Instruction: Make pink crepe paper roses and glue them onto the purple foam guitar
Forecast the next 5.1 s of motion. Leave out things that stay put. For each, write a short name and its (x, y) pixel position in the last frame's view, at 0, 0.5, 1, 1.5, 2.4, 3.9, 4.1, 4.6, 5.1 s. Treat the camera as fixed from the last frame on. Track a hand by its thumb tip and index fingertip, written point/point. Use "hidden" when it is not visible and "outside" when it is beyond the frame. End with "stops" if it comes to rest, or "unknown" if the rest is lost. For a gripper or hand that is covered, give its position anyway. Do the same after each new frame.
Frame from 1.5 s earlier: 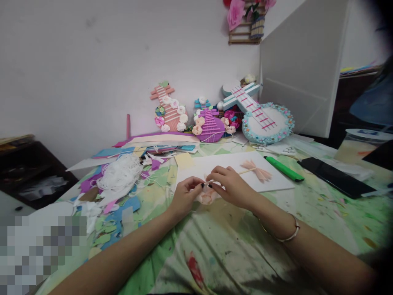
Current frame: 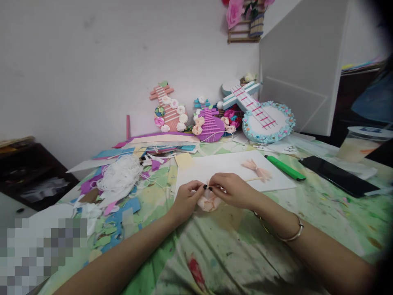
pale pink crepe paper flower: (209, 201) (209, 199) (209, 197) (209, 195) (208, 193) (207, 194) (207, 194) (207, 196) (206, 197)
left hand: (205, 187)/(207, 193) (206, 187)/(209, 189) (204, 191)/(207, 188) (204, 189)/(205, 187) (198, 192)/(203, 186) (205, 190)/(202, 184) stops

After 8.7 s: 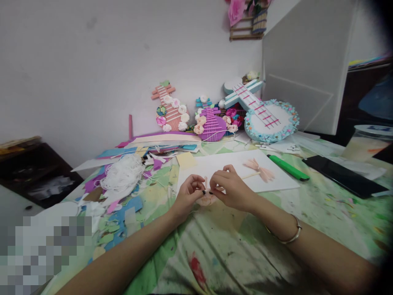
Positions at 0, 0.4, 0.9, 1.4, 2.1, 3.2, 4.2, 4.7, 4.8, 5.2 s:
thin wooden skewer: (230, 182) (230, 182) (230, 182) (240, 169) (233, 183) (230, 188) (230, 187) (230, 187) (230, 186) (230, 182)
left hand: (205, 193)/(203, 181) (205, 192)/(203, 181) (204, 191)/(202, 182) (203, 191)/(200, 182) (208, 198)/(208, 189) (211, 192)/(207, 190) (211, 192)/(204, 190) (212, 191)/(205, 190) (211, 191)/(205, 188) (212, 193)/(210, 190)
right hand: (214, 188)/(215, 190) (214, 188)/(215, 191) (215, 185)/(212, 187) (232, 170)/(224, 171) (216, 188)/(215, 188) (211, 190)/(214, 189) (215, 190)/(215, 190) (214, 191)/(211, 188) (214, 192)/(211, 186) (214, 182)/(210, 186)

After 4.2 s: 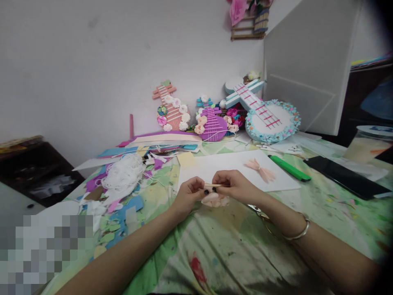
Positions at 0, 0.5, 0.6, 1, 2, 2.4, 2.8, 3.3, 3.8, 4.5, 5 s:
thin wooden skewer: (231, 187) (231, 187) (231, 186) (230, 182) (232, 180) (231, 178) (232, 180) (232, 179) stops
left hand: (211, 192)/(205, 190) (213, 191)/(206, 190) (212, 191)/(206, 188) (213, 193)/(211, 190) (212, 189)/(211, 189) (208, 184)/(209, 191) (205, 184)/(206, 194) (206, 187)/(208, 191) (207, 188)/(209, 189) stops
right hand: (215, 190)/(215, 190) (214, 191)/(212, 188) (214, 192)/(211, 186) (215, 182)/(210, 186) (218, 185)/(204, 184) (216, 183)/(206, 182) (215, 183)/(212, 185) (216, 184)/(213, 186) (215, 184)/(216, 188) (213, 185)/(215, 187) (212, 183)/(220, 185)

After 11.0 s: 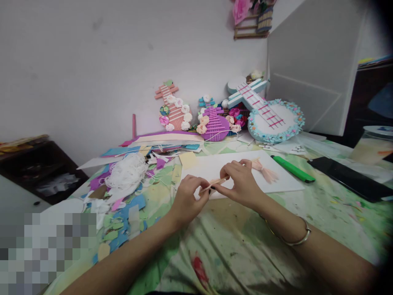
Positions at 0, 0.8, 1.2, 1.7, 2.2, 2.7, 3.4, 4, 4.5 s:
pale pink crepe paper flower: (211, 190) (210, 196) (210, 194) (211, 195) (210, 196) (210, 196) (204, 185) (204, 187) (204, 188)
thin wooden skewer: (230, 174) (231, 173) (231, 172) (231, 173) (231, 172) (231, 172) (215, 158) (215, 156) (218, 158)
left hand: (207, 189)/(209, 189) (209, 190)/(209, 189) (209, 189)/(211, 188) (207, 190)/(211, 189) (209, 191)/(209, 190) (212, 190)/(209, 190) (203, 183)/(201, 180) stops
right hand: (215, 183)/(224, 180) (215, 184)/(224, 181) (215, 184)/(224, 180) (215, 184)/(223, 181) (214, 185)/(222, 182) (215, 184)/(222, 181) (221, 174)/(223, 156) (214, 187)/(213, 174) (214, 186)/(213, 174)

